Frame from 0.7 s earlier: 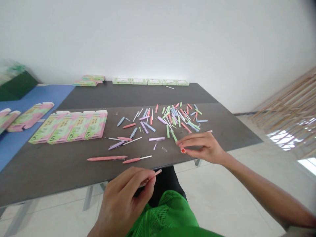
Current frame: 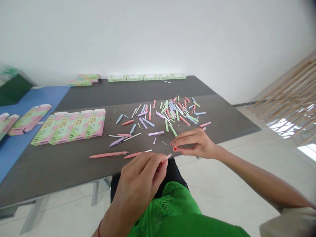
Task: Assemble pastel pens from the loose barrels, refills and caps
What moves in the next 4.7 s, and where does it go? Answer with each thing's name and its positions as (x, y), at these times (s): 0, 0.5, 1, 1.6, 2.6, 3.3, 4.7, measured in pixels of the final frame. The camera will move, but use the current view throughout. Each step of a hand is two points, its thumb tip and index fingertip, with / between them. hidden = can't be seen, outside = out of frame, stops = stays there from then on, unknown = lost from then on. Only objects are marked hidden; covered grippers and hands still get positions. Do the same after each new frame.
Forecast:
pink upper pen barrel: (175, 149) (174, 151) (170, 151) (167, 152) (172, 162) (162, 150) (157, 159)
pink lower pen barrel with refill: (133, 155) (133, 155) (133, 155) hidden (137, 154) (138, 154) (144, 162)
left hand: (164, 163)/(168, 163) (165, 161)/(169, 162) (166, 156)/(167, 156) (166, 156)/(167, 152) (135, 157)/(137, 153) (138, 156)/(140, 155) (149, 164)/(151, 160)
right hand: (177, 152)/(171, 150) (175, 153)/(169, 151) (174, 153)/(167, 152) (171, 152)/(165, 151) (175, 160)/(170, 161) (165, 151)/(161, 151) (158, 158)/(157, 160)

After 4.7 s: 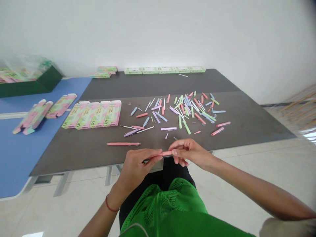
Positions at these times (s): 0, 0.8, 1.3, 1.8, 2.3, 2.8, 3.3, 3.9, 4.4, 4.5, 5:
pink upper pen barrel: (169, 153) (167, 151) (168, 151) (168, 152) (167, 152) (169, 150) (178, 145) (174, 146) (158, 141) (151, 139) (130, 140)
pink lower pen barrel with refill: (156, 155) (151, 153) (151, 152) (152, 154) (152, 154) (153, 155) (158, 152) (153, 154) (140, 141) (133, 139) (114, 142)
left hand: (161, 158)/(163, 153) (162, 157)/(160, 139) (158, 155)/(156, 147) (158, 156)/(156, 153) (158, 155)/(157, 150) (160, 156)/(159, 152) (158, 154)/(156, 150) (155, 157)/(154, 153) (112, 152)/(114, 145) (108, 150)/(112, 143) (106, 148)/(109, 149)
right hand: (170, 153)/(168, 154) (169, 147)/(172, 153) (169, 147)/(174, 153) (169, 149)/(173, 153) (170, 149)/(172, 153) (173, 142)/(173, 150) (188, 133)/(172, 145) (183, 140)/(171, 144) (163, 143)/(162, 140) (154, 140)/(155, 137) (135, 140)/(134, 141)

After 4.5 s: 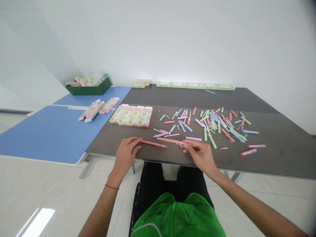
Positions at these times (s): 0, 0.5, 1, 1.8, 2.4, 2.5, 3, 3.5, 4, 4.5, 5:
pink upper pen barrel: (179, 143) (158, 140) (155, 142) (155, 144) (172, 145) (170, 150) (160, 149) stops
pink lower pen barrel with refill: (164, 140) (146, 139) (145, 137) (145, 139) (156, 139) (154, 145) (144, 147) stops
assembled pink pen: (153, 144) (147, 143) (145, 144) (147, 143) (136, 137) (140, 135) stops
left hand: (140, 145)/(143, 139) (138, 143)/(139, 145) (134, 139)/(136, 138) (140, 139)/(141, 138) (128, 141)/(128, 142) (130, 141)/(129, 142) (132, 140)/(131, 140) (154, 162)/(152, 172) (158, 165)/(156, 169) (158, 159)/(154, 168) (159, 158)/(153, 167)
right hand: (183, 144)/(181, 143) (162, 141)/(160, 142) (157, 143)/(161, 145) (160, 148)/(160, 149) (177, 147)/(176, 150) (175, 150)/(174, 153) (165, 150)/(167, 149) (192, 169)/(191, 173) (193, 165)/(196, 172) (190, 173)/(194, 176) (188, 175)/(193, 176)

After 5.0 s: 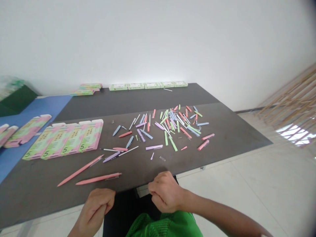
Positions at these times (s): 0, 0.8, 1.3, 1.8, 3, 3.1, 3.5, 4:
right hand: (153, 197)/(158, 197) (156, 200)/(159, 199) (156, 200)/(159, 199) (157, 200)/(158, 200) (157, 194)/(159, 197) (157, 194)/(159, 197) (157, 195)/(159, 197) (158, 186)/(159, 190)

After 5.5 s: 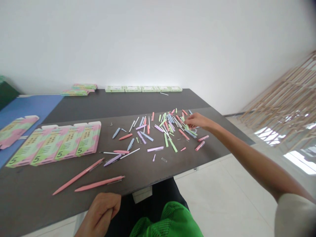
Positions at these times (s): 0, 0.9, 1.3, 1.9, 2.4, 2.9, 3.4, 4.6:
green pen barrel: (187, 126) (193, 138) hidden hidden hidden hidden hidden hidden
blue lower pen barrel: (131, 144) (131, 144) (131, 144) (131, 144) (131, 144) (135, 153) (141, 185) (119, 187)
white pen refill: (130, 153) (130, 153) (130, 153) (130, 153) (130, 153) (130, 153) (130, 153) (140, 157)
left hand: (112, 203)/(107, 221) (113, 201)/(105, 218) (114, 200)/(107, 218) (113, 203)/(108, 220) (114, 208)/(111, 221) (118, 186)/(123, 183) (137, 193)/(138, 190) (114, 195)/(119, 186)
right hand: (183, 124)/(188, 127) (196, 140)/(194, 140) (184, 131)/(184, 130) (164, 128)/(164, 128) (134, 144)/(130, 144) (135, 155)/(133, 155) (143, 155)/(140, 156) (151, 153)/(149, 157)

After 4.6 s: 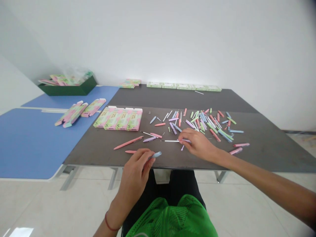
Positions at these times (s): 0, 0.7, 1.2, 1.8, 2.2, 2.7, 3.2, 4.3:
blue lower pen barrel: (156, 155) (166, 176) (169, 172) (173, 161) (172, 160) (170, 159) (173, 159) (168, 157)
white pen refill: (172, 141) (172, 134) (182, 124) (188, 135) stops
left hand: (152, 159)/(156, 156) (161, 176)/(165, 173) (164, 175)/(168, 173) (166, 164)/(171, 161) (166, 163)/(171, 157) (175, 173)/(179, 178) (169, 167)/(173, 171) (165, 159)/(168, 159)
right hand: (182, 140)/(180, 144) (177, 136)/(177, 137) (185, 129)/(185, 133) (191, 135)/(189, 138) (189, 136)/(188, 137) (194, 153)/(196, 159) (190, 156)/(193, 159) (175, 111)/(176, 113)

